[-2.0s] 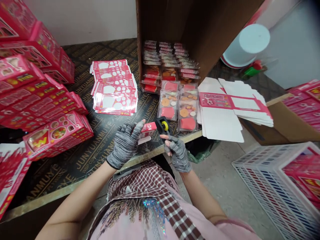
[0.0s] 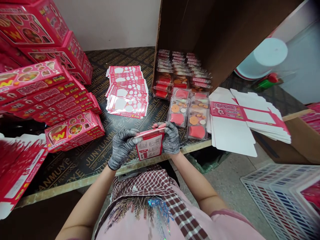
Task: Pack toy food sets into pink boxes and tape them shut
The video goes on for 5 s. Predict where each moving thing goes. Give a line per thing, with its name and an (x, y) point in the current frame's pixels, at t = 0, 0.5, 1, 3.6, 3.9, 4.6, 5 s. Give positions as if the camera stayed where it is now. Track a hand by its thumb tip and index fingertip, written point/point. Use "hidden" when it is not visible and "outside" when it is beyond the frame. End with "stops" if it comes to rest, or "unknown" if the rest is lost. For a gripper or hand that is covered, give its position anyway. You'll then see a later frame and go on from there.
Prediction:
pink toy food box: (150, 143) (149, 144) (159, 138) (66, 128) stops
pink toy food box: (127, 106) (127, 106) (127, 106) (127, 106) (130, 110) (141, 127) (144, 139)
left hand: (141, 137)/(137, 135) (141, 144)/(141, 142) (151, 139)/(159, 132) (35, 134)/(19, 130) (87, 128)/(78, 119) (141, 117)/(143, 113) (151, 145)/(148, 124)
right hand: (165, 126)/(160, 128) (160, 133)/(159, 134) (181, 142)/(181, 142) (137, 137)/(137, 128) unknown

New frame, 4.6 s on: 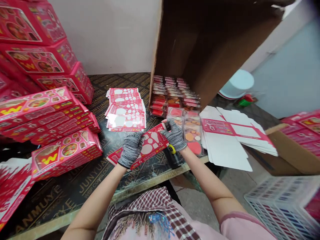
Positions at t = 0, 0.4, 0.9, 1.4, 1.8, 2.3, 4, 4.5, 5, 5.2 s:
pink toy food box: (142, 146) (145, 159) (136, 157) (129, 159) (130, 160) (141, 151) (153, 152) (148, 162) (147, 165) (147, 165)
clear tray of toy food: (193, 139) (193, 139) (195, 131) (200, 126) (193, 136) (181, 161) (153, 138) hidden hidden hidden
left hand: (141, 137)/(143, 132) (152, 164)/(147, 143) (146, 163)/(140, 142) (138, 163)/(131, 142) (140, 163)/(132, 143) (148, 165)/(144, 140) (146, 168)/(144, 155) (139, 149)/(142, 148) unknown
right hand: (159, 131)/(158, 125) (161, 146)/(160, 129) (181, 135)/(192, 128) (211, 121)/(210, 118) (195, 139)/(197, 127) (188, 157)/(183, 142) unknown

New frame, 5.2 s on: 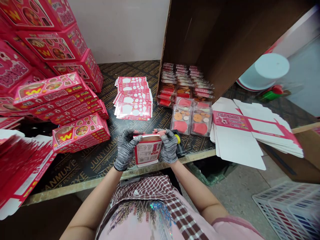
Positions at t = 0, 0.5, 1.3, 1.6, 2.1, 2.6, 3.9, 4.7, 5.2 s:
pink toy food box: (148, 148) (146, 150) (160, 140) (161, 141) (160, 141) (159, 141) (152, 144) (153, 149) (163, 140)
left hand: (142, 136)/(137, 134) (143, 146)/(143, 142) (158, 141)/(161, 136) (156, 141)/(160, 136) (153, 142)/(156, 135) (157, 144)/(159, 139) unknown
right hand: (159, 133)/(158, 136) (154, 145)/(151, 142) (185, 151)/(185, 152) (185, 155)/(186, 159) (167, 148)/(158, 143) (164, 142)/(162, 149) (164, 128)/(158, 126) (162, 140)/(162, 140) (183, 150)/(183, 150)

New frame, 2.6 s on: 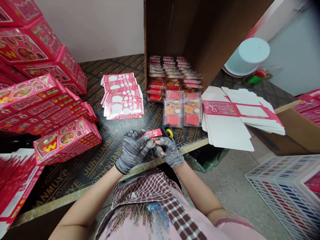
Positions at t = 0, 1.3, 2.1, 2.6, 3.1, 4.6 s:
pink toy food box: (150, 139) (144, 143) (145, 148) (155, 137) (156, 137) (157, 136)
right hand: (156, 139)/(154, 146) (154, 125)/(148, 123) (153, 137)/(153, 138) (176, 144)/(177, 144) (177, 150)/(178, 152) (172, 136)/(167, 137)

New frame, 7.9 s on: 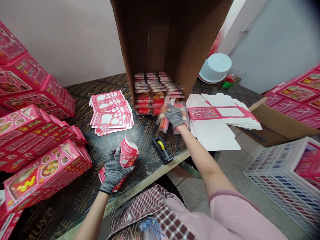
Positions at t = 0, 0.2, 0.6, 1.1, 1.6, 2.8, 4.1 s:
pink toy food box: (120, 163) (121, 163) (123, 162) (128, 152) (134, 156) (143, 150) (133, 164)
clear tray of toy food: (165, 113) (168, 118) (175, 129) (172, 136) (169, 168) (143, 141) hidden
left hand: (131, 165)/(120, 148) (132, 163)/(121, 147) (136, 163)/(126, 143) (138, 162)/(131, 141) (135, 164)/(144, 151) (135, 170)/(132, 159) (121, 168)/(120, 164)

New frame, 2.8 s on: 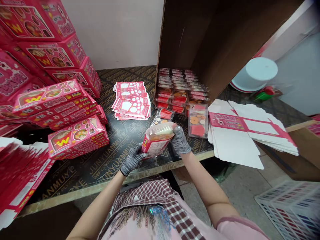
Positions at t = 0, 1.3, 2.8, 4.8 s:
pink toy food box: (158, 140) (148, 148) (158, 143) (152, 149)
left hand: (148, 154)/(147, 145) (139, 148)/(138, 145) (152, 144)/(156, 135) (141, 139)/(144, 135)
right hand: (166, 127)/(160, 128) (157, 143)/(154, 141) (180, 152)/(174, 149) (164, 135)/(161, 131)

